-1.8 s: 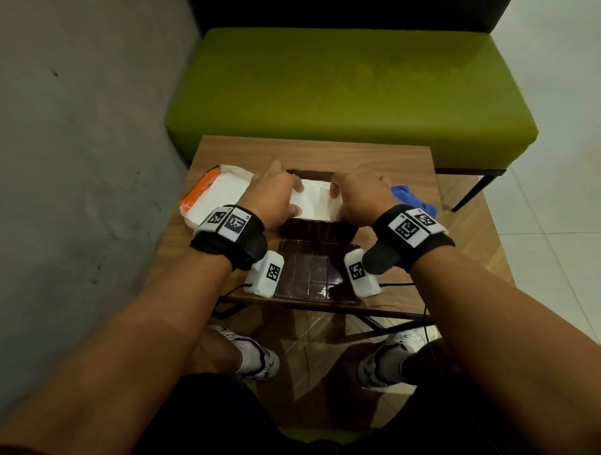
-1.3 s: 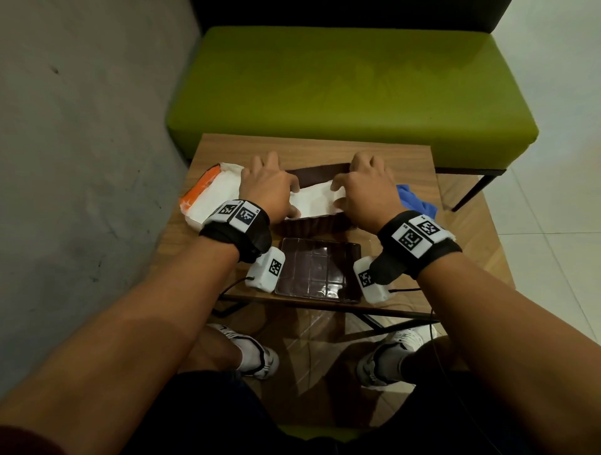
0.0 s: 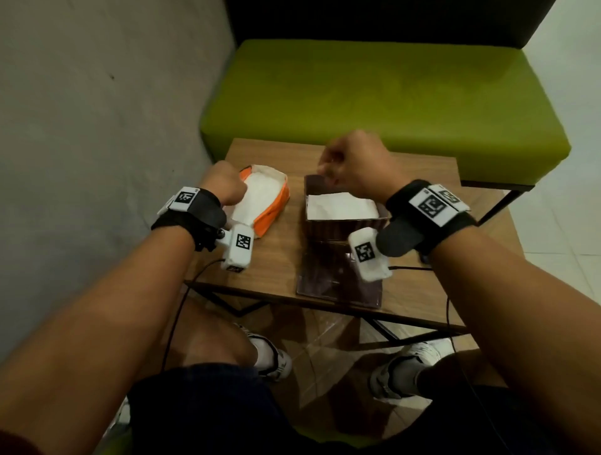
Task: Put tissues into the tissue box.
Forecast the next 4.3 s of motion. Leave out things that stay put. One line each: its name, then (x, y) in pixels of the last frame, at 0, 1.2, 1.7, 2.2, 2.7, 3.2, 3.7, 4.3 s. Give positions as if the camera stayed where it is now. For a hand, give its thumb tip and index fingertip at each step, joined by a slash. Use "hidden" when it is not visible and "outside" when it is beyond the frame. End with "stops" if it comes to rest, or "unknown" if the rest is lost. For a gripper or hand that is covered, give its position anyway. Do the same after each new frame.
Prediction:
stack of white tissues: (257, 197) (247, 195) (234, 177) (292, 177) (340, 195) (337, 197) (336, 194) (332, 201)
orange and clear plastic tissue wrapper: (262, 200) (256, 207) (253, 217) (242, 201) stops
left hand: (238, 184)/(235, 187) (260, 202)/(241, 196) (236, 176)/(236, 180) (303, 180)/(294, 162) (319, 184)/(326, 179) (313, 182)/(317, 173) (307, 185)/(308, 174) (311, 186)/(314, 177)
right hand: (326, 167)/(325, 171) (269, 197)/(262, 176) (274, 176)/(272, 167) (303, 157)/(306, 161) (359, 164)/(343, 181) (362, 160)/(371, 176) (356, 175)/(365, 175) (350, 176)/(349, 179)

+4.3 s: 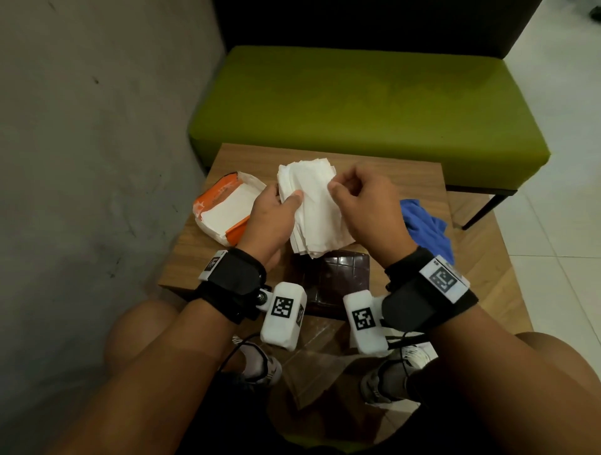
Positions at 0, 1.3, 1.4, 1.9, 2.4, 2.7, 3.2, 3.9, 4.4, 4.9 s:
stack of white tissues: (314, 206) (314, 209) (312, 210) (302, 215) (301, 210) (306, 216) (317, 208) (311, 212) (313, 211) (318, 212)
left hand: (297, 191)/(300, 183) (285, 196)/(287, 189) (286, 194)/(284, 186) (291, 198)/(292, 189) (292, 202)/(295, 190) (294, 206)/(297, 196) (303, 198)/(303, 189) (304, 200)/(302, 189) (322, 199)/(314, 189) (300, 201)/(308, 188)
right hand: (334, 182)/(334, 184) (365, 176)/(369, 173) (356, 171)/(359, 169) (306, 177)/(312, 203) (308, 204)/(295, 198) (329, 183)/(317, 178) (333, 189)/(342, 191) (312, 198)/(322, 179) (325, 187)/(332, 170) (334, 190)/(341, 199)

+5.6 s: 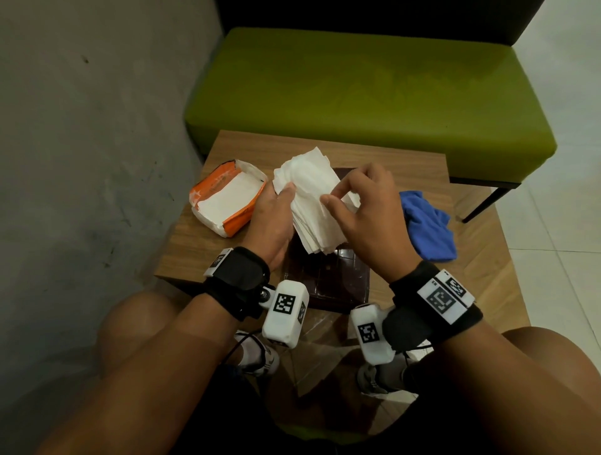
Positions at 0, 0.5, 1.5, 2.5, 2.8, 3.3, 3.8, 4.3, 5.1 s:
left hand: (290, 186)/(298, 174) (321, 209)/(300, 181) (304, 185)/(311, 178) (301, 182)/(298, 172) (300, 172)/(302, 164) (284, 156)/(301, 184) (287, 165)/(311, 180) (296, 150)/(326, 174) (288, 163)/(310, 173)
right hand: (325, 198)/(337, 201) (348, 174)/(352, 186) (325, 217)/(323, 186) (340, 192)/(343, 165) (333, 166)/(328, 176) (341, 165)/(326, 185) (339, 159)/(326, 194) (314, 155)/(319, 177) (334, 151)/(327, 175)

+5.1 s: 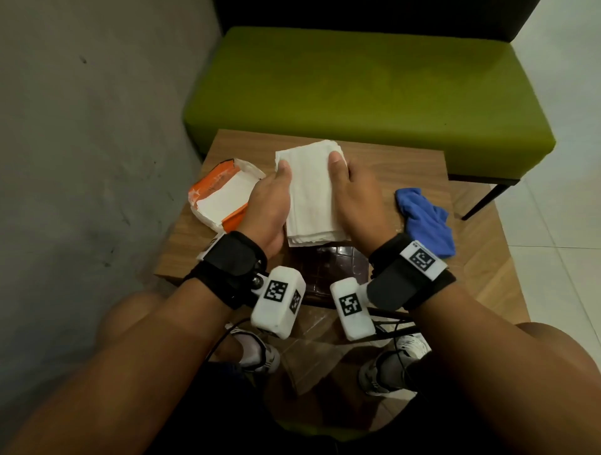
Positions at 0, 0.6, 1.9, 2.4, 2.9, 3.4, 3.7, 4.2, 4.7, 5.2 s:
stack of white tissues: (312, 193) (315, 205) (330, 176) (327, 188) (328, 197) (329, 195) (324, 197) (293, 182) stops
stack of white tissues: (227, 197) (227, 197) (227, 197) (227, 197) (227, 197) (227, 197) (227, 197) (227, 197) (209, 174) (194, 170)
orange and clear plastic tissue wrapper: (224, 194) (224, 194) (224, 194) (224, 194) (224, 194) (224, 194) (224, 194) (238, 192) (222, 188) (219, 189)
left hand: (286, 161)/(307, 171) (265, 133)/(273, 159) (310, 176)/(289, 165) (307, 193)/(292, 165) (307, 209)/(303, 185) (310, 209)/(305, 187) (311, 186)/(308, 177) (235, 199)/(226, 186) (244, 208)/(237, 185) (240, 204)/(225, 189)
right hand: (331, 148)/(325, 173) (322, 160)/(319, 182) (355, 174)/(363, 170) (351, 190)/(363, 183) (353, 200)/(358, 188) (352, 193)/(362, 188) (352, 194)/(354, 181) (277, 176)/(263, 179) (250, 186)/(247, 181) (249, 187)/(242, 166)

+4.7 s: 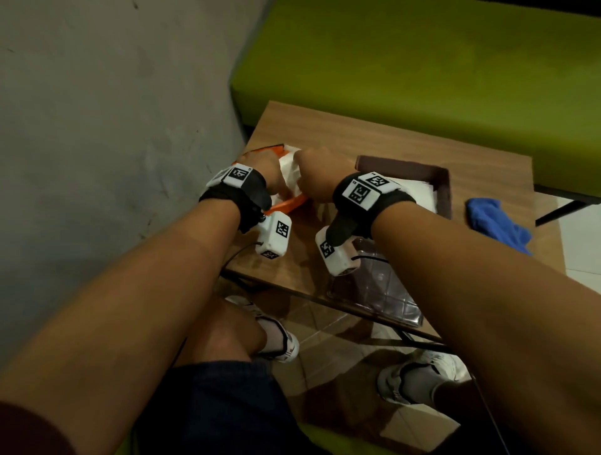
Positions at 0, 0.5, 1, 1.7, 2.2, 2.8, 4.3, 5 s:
stack of white tissues: (288, 174) (276, 167) (275, 167) (285, 131) (445, 210) (519, 224) (508, 210) (517, 206)
orange and clear plastic tissue wrapper: (285, 181) (280, 180) (279, 180) (307, 192) stops
left hand: (292, 196)/(285, 169) (289, 192)/(273, 172) (288, 177)/(277, 165) (283, 134)/(286, 133) (381, 192)/(383, 171) (394, 143)/(398, 157) (375, 154)/(390, 157) (386, 204)/(383, 173)
right hand: (304, 175)/(300, 168) (302, 175)/(297, 149) (313, 154)/(295, 138) (320, 117)/(300, 131) (393, 165)/(388, 154) (423, 157)/(405, 160) (434, 145)/(412, 164) (434, 147)/(433, 157)

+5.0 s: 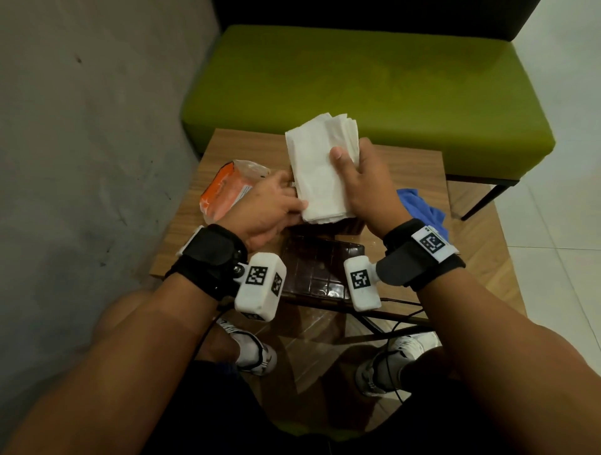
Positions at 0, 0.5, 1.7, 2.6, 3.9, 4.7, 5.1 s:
stack of white tissues: (323, 169) (322, 197) (312, 202) (317, 184) (304, 163) (321, 175) (328, 181)
left hand: (308, 200)/(305, 175) (313, 177)/(318, 173) (320, 184)/(317, 191) (292, 163)/(307, 166) (283, 162)/(290, 155) (292, 164)/(296, 170) (311, 171)/(294, 167)
right hand: (333, 148)/(339, 157) (309, 180)/(315, 181) (311, 173)/(305, 148) (331, 141)/(324, 171) (339, 152)/(321, 171) (354, 158)/(351, 160) (353, 174)/(363, 169)

